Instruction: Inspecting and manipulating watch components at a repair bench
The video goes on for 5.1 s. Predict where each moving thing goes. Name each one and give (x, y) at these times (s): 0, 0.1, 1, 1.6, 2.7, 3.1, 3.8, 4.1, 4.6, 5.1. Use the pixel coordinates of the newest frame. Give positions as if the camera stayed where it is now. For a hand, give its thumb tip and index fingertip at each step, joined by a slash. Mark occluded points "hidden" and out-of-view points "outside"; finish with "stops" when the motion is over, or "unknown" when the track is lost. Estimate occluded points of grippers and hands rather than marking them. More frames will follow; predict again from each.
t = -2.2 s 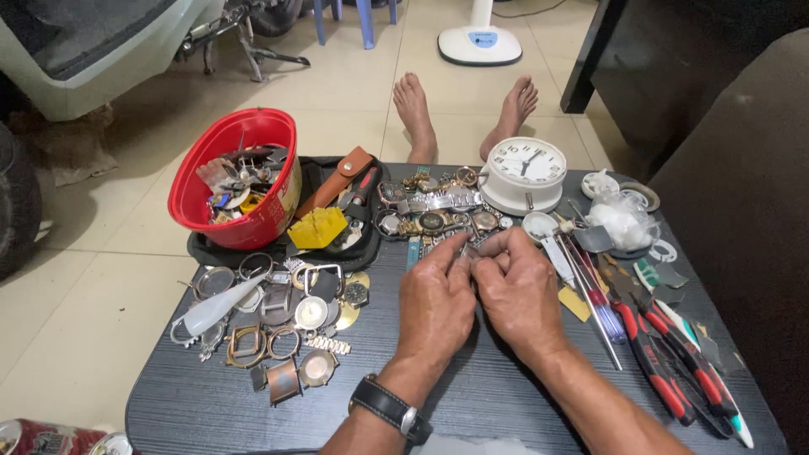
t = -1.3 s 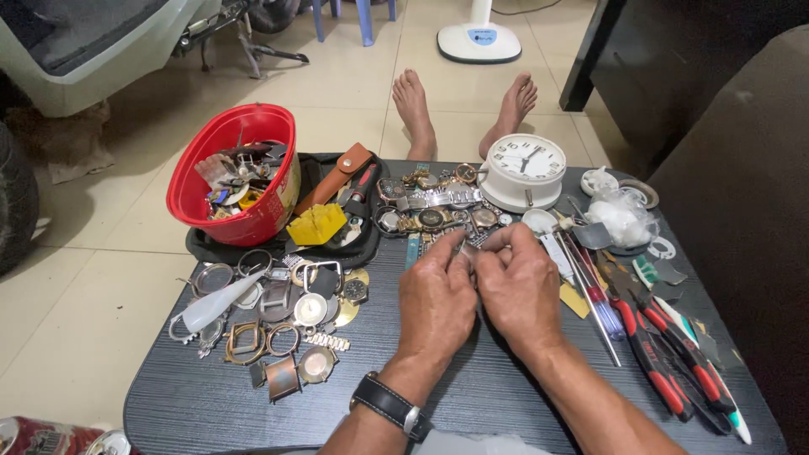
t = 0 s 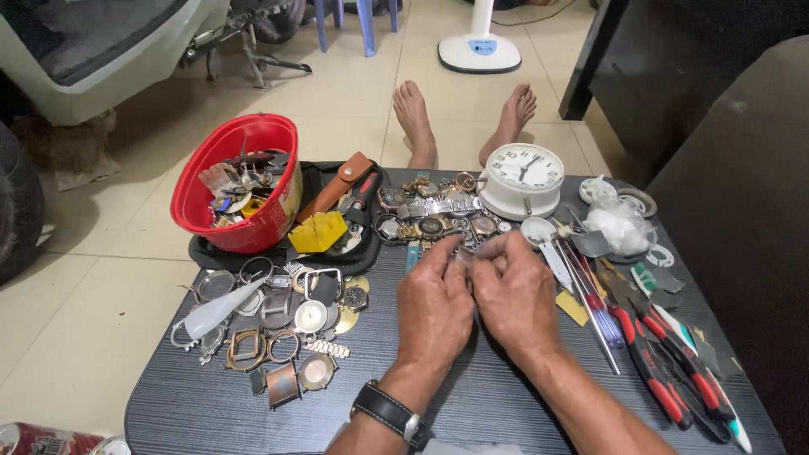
left hand: (455, 266)/(463, 239) (462, 271)/(469, 243) (457, 271)/(466, 243) (448, 251)/(450, 249) (452, 260)/(462, 247) stops
right hand: (478, 268)/(476, 261) (478, 265)/(477, 257) (478, 267)/(473, 258) (475, 269)/(471, 262) (481, 270)/(470, 266) (483, 267)/(470, 259) (479, 269)/(466, 262) (481, 268)/(466, 261) (480, 266)/(467, 260) (472, 273)/(458, 263)

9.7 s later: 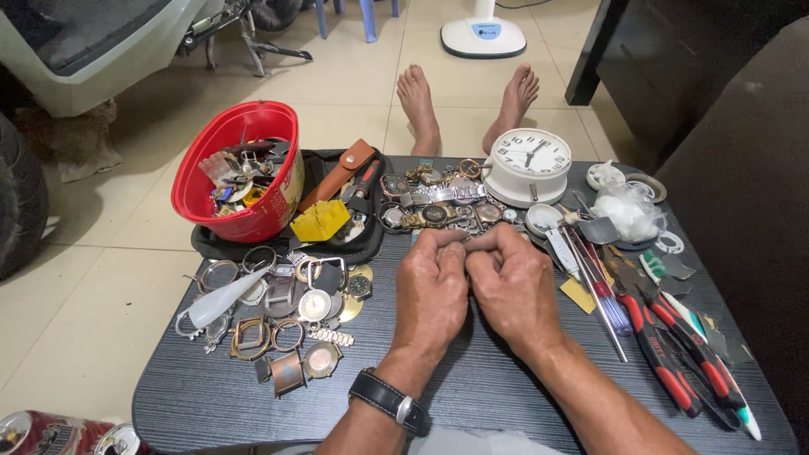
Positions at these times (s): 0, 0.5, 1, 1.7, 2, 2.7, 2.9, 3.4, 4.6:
right hand: (481, 262)/(463, 251) (483, 257)/(466, 249) (478, 257)/(464, 250) (478, 263)/(463, 253) (478, 262)/(462, 252) (485, 257)/(477, 242) (486, 254)/(478, 238) (483, 257)/(476, 240) (481, 260)/(473, 244)

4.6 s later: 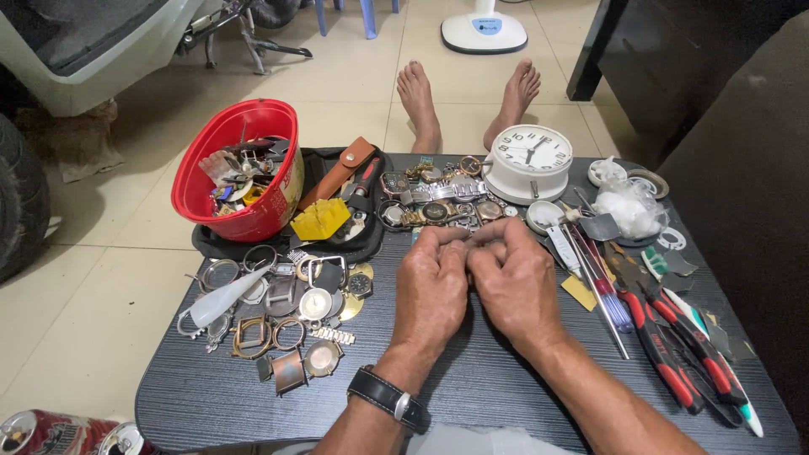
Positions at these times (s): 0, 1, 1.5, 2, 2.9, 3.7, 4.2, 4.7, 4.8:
left hand: (451, 248)/(466, 238) (451, 248)/(466, 237) (452, 247)/(467, 237) (443, 235)/(451, 223) (457, 246)/(463, 237) (464, 249)/(461, 225) (451, 243)/(448, 217) (449, 242)/(442, 216) (451, 244)/(451, 222)

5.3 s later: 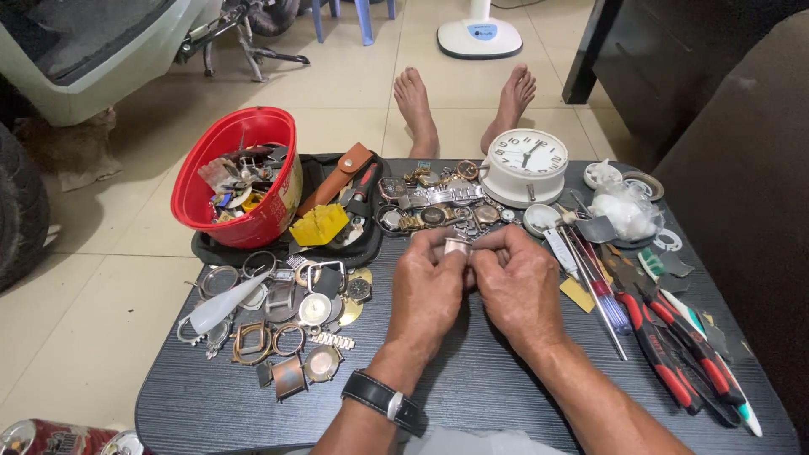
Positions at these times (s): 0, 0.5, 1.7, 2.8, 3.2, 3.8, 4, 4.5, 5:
left hand: (458, 256)/(454, 232) (452, 253)/(463, 243) (457, 241)/(462, 240) (461, 241)/(464, 242) (461, 250)/(471, 233) (458, 254)/(472, 231) (451, 255)/(469, 230) (450, 256)/(461, 230) (445, 255)/(453, 229)

